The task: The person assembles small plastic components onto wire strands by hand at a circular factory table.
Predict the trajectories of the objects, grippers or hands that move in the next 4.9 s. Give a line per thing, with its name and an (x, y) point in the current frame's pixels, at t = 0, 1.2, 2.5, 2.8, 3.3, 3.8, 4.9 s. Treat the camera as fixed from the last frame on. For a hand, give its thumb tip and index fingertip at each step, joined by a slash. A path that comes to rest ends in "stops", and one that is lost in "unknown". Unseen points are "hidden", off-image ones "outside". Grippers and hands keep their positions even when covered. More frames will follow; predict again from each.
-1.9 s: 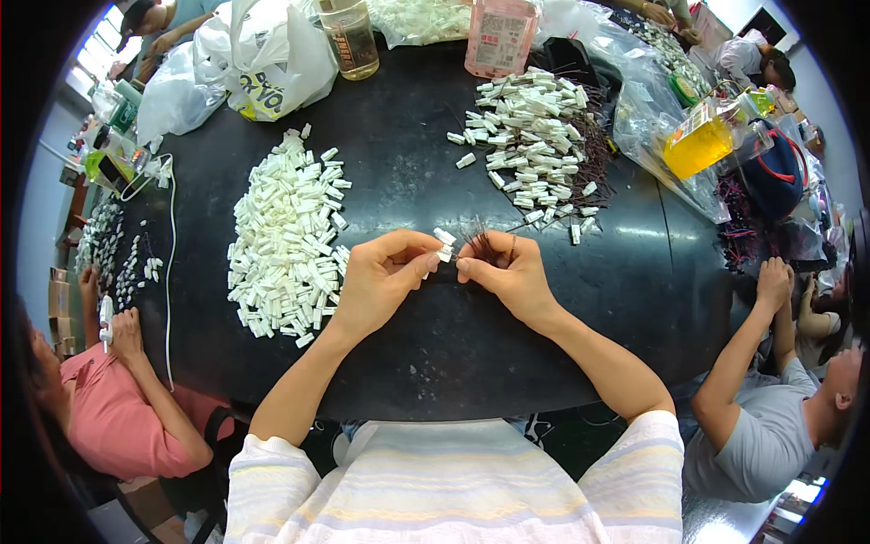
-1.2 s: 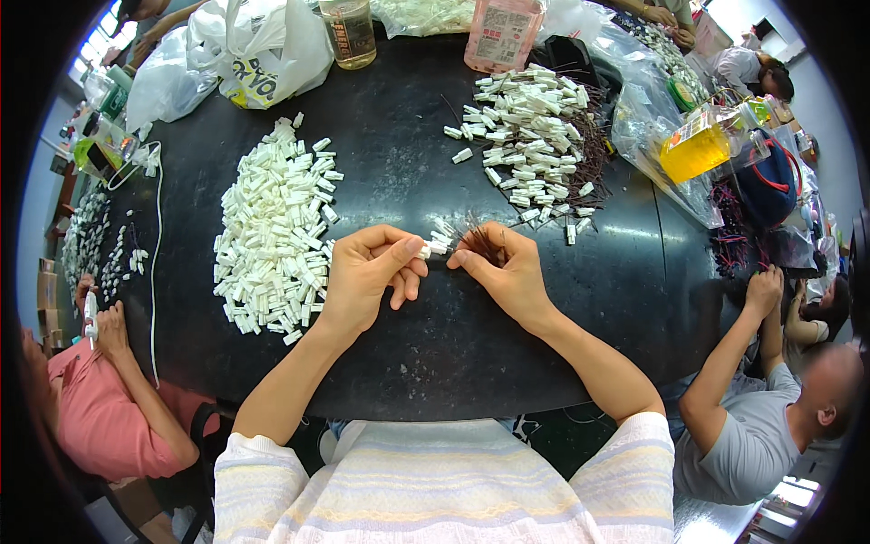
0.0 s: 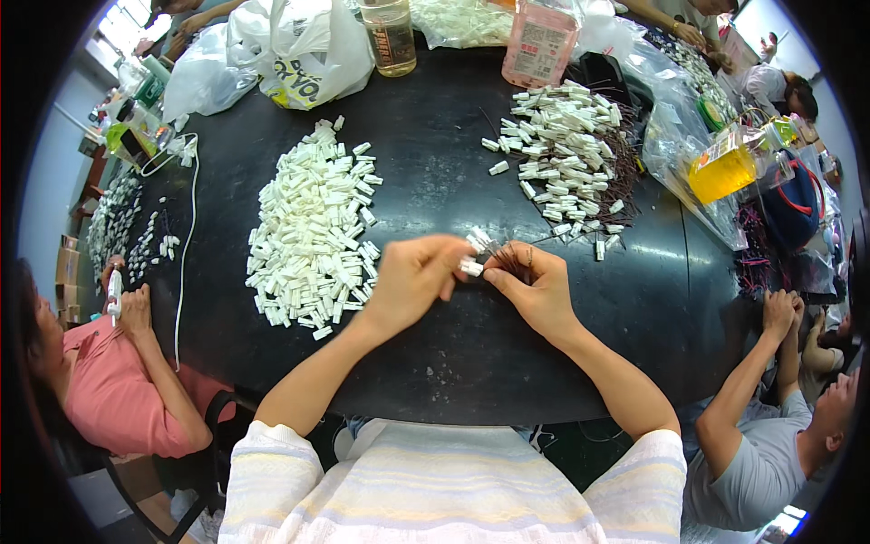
bundle of brown wires with white connectors: (499, 260) (499, 271) (497, 279) (507, 276) (514, 269) (514, 269) (511, 259)
small white plastic connector: hidden (460, 257) (476, 273) (471, 274) (475, 269) (480, 271) hidden
left hand: (457, 241)/(462, 242) (449, 261)/(454, 246) (466, 279)/(473, 265) (460, 277)/(468, 265) (461, 274)/(468, 262) (464, 275)/(473, 264) (454, 255)/(458, 244)

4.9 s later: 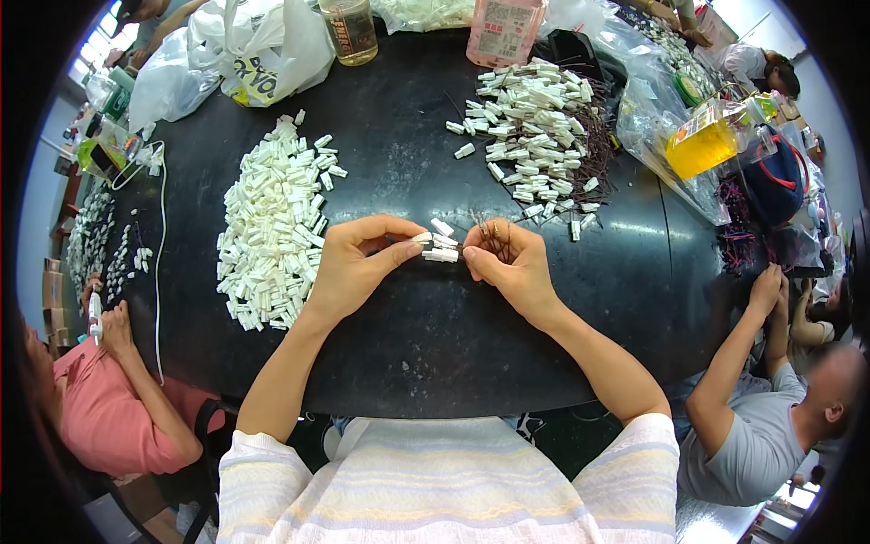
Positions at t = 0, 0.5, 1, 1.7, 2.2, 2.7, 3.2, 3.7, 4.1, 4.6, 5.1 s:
small white plastic connector: (423, 238) (427, 245) (439, 261) hidden hidden hidden hidden hidden hidden hidden hidden
small white plastic connector: hidden hidden hidden hidden hidden (334, 171) (422, 247) (438, 261) hidden hidden hidden
small white plastic connector: hidden hidden hidden hidden hidden hidden hidden hidden hidden (422, 236) (440, 257)
left hand: (418, 245)/(422, 234) (421, 248)/(429, 239) (428, 264)/(429, 260) (334, 176)/(342, 163) (437, 257)/(440, 245) (338, 176)/(325, 173) (414, 256)/(413, 246) (423, 264)/(424, 253) (381, 216)/(380, 195) (410, 246)/(414, 232) (428, 263)/(435, 250)
right hand: (466, 251)/(467, 249) (467, 250)/(469, 248) (459, 262)/(459, 258) (462, 253)/(463, 251) (462, 251)/(460, 248) (462, 254)/(462, 250) (461, 251)/(462, 249) (462, 260)/(462, 259) (461, 255)/(462, 251) (464, 251)/(465, 250) (457, 267)/(462, 264)

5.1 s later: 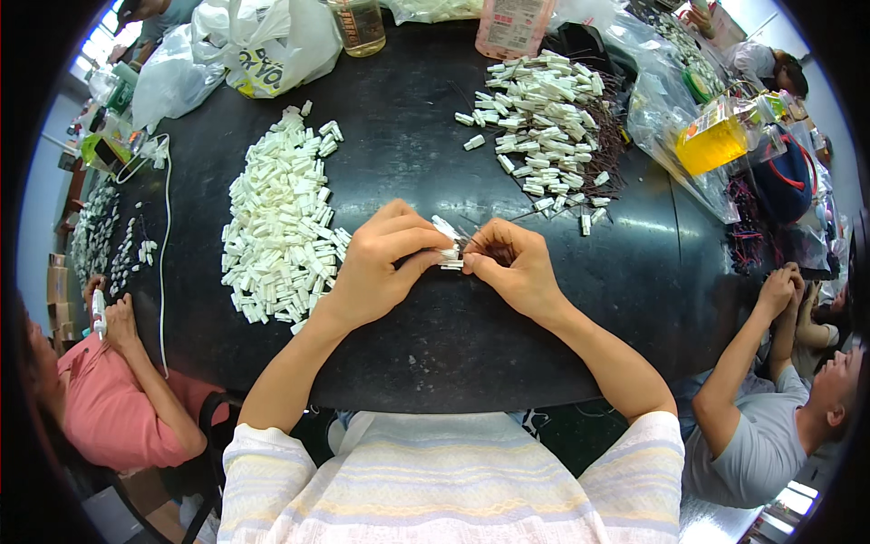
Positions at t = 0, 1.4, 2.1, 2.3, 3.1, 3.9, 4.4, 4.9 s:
small white plastic connector: hidden (432, 237) (448, 253) (449, 257) hidden hidden hidden hidden
small white plastic connector: hidden hidden hidden hidden (415, 218) (443, 240) hidden hidden
left hand: (437, 256)/(444, 242) (428, 241)/(434, 232) (433, 255)/(440, 244) (440, 260)/(446, 250) (411, 216)/(413, 206) (436, 238)/(440, 226) (384, 217)/(397, 181) (423, 216)/(429, 205)

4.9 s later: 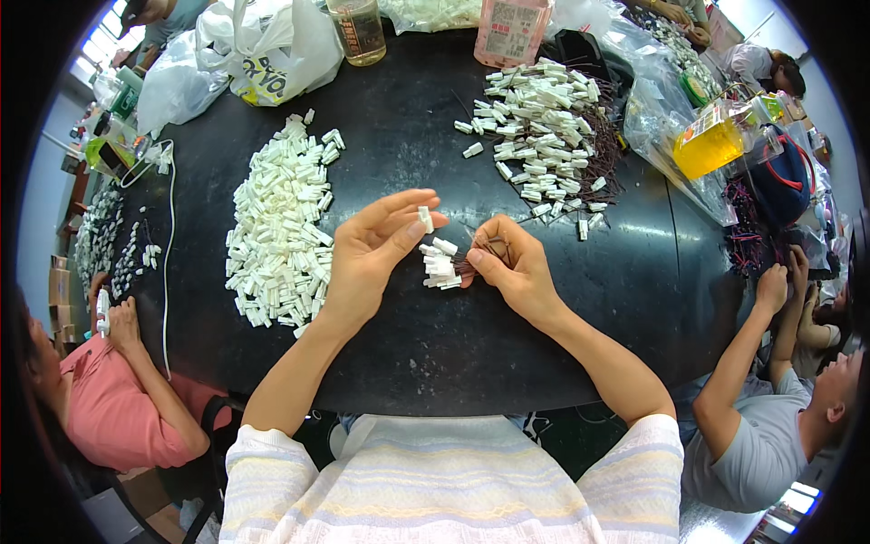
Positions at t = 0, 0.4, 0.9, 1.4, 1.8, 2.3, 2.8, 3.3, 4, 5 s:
small white plastic connector: (426, 219) (443, 234) (455, 250) hidden hidden hidden hidden hidden hidden hidden
small white plastic connector: hidden (347, 238) (347, 238) (371, 223) (434, 248) (447, 252) (459, 262) hidden hidden hidden
left hand: (423, 222)/(429, 211) (441, 236)/(444, 224) (451, 250)/(455, 243) (364, 232)/(362, 222) (423, 257)/(422, 243) (432, 262)/(434, 250) (444, 273)/(452, 266) (334, 249)/(343, 241) (419, 225)/(414, 243) (348, 188)/(345, 176)

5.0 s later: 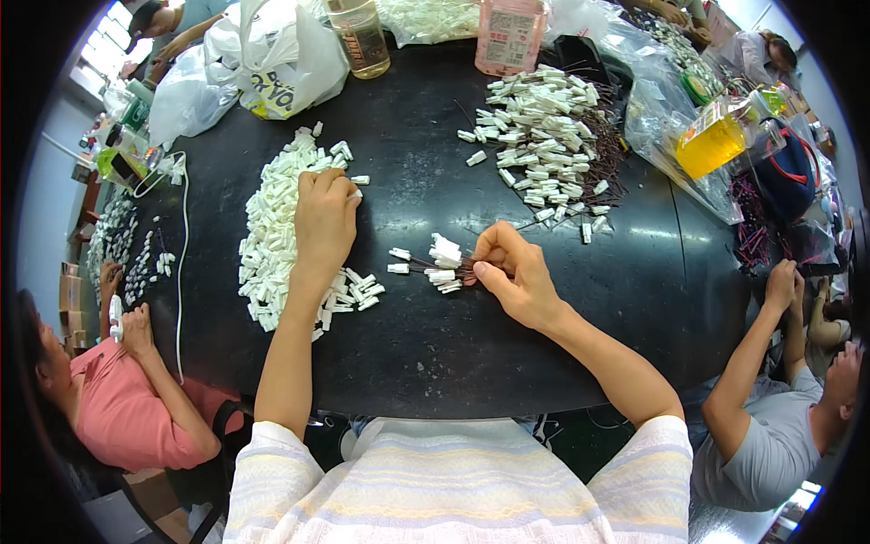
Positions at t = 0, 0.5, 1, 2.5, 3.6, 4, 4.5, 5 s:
bundle of brown wires with white connectors: (462, 269) (463, 273) (467, 267) (562, 99) hidden hidden hidden hidden
white printed plastic bag of wires: (279, 56) (279, 56) (279, 56) (279, 56) (279, 56) (279, 56) (289, 60) (266, 74)
small white plastic connector: (356, 194) (445, 256) (453, 259) hidden hidden hidden hidden hidden
left hand: (360, 197)/(357, 186) (439, 262)/(444, 246) (439, 260)/(443, 243) (276, 286)/(277, 262) (320, 320)/(307, 293) (335, 286)/(318, 236) (307, 134)/(313, 119) (266, 165)/(278, 147)
right hand: (476, 267)/(484, 258) (477, 269)/(478, 273) (477, 261)/(478, 267) (586, 101)/(589, 109) (571, 151)/(570, 123) (387, 207)/(356, 160) (371, 59)/(369, 54) (325, 54)/(328, 54)

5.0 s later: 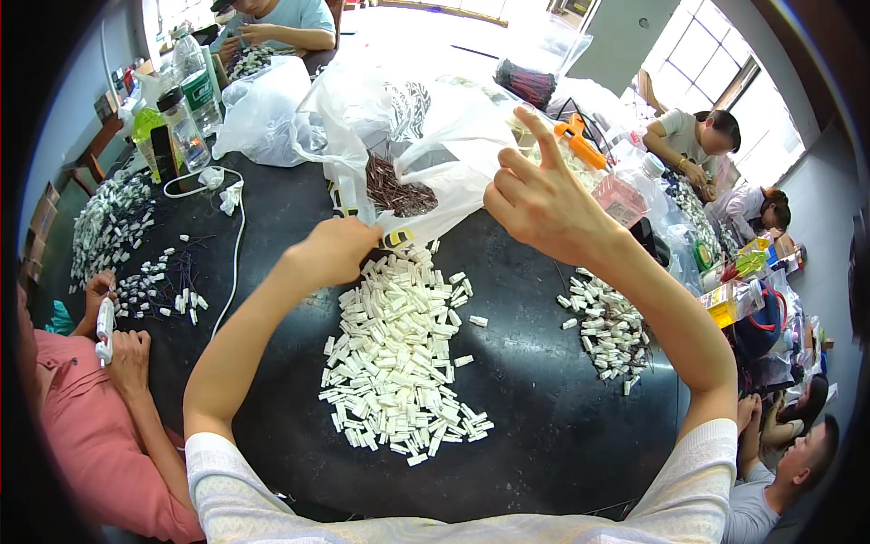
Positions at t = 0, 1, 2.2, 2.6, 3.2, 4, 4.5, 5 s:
white printed plastic bag of wires: (405, 160) (388, 160) (397, 173) (398, 183) (409, 181) (409, 186) stops
left hand: (352, 252)/(370, 237) (370, 250)/(403, 225) (391, 190)/(397, 186) (399, 217)/(405, 212) (392, 240)/(400, 243) (415, 230)/(426, 212) (419, 212)/(417, 201) (416, 198)/(413, 189)
right hand: (509, 196)/(516, 200) (464, 194)/(431, 160) (526, 256)/(526, 245) (532, 274)/(531, 261) (542, 274)/(547, 265) (549, 272)/(547, 263) (542, 265)/(546, 258) (541, 259)/(544, 251)

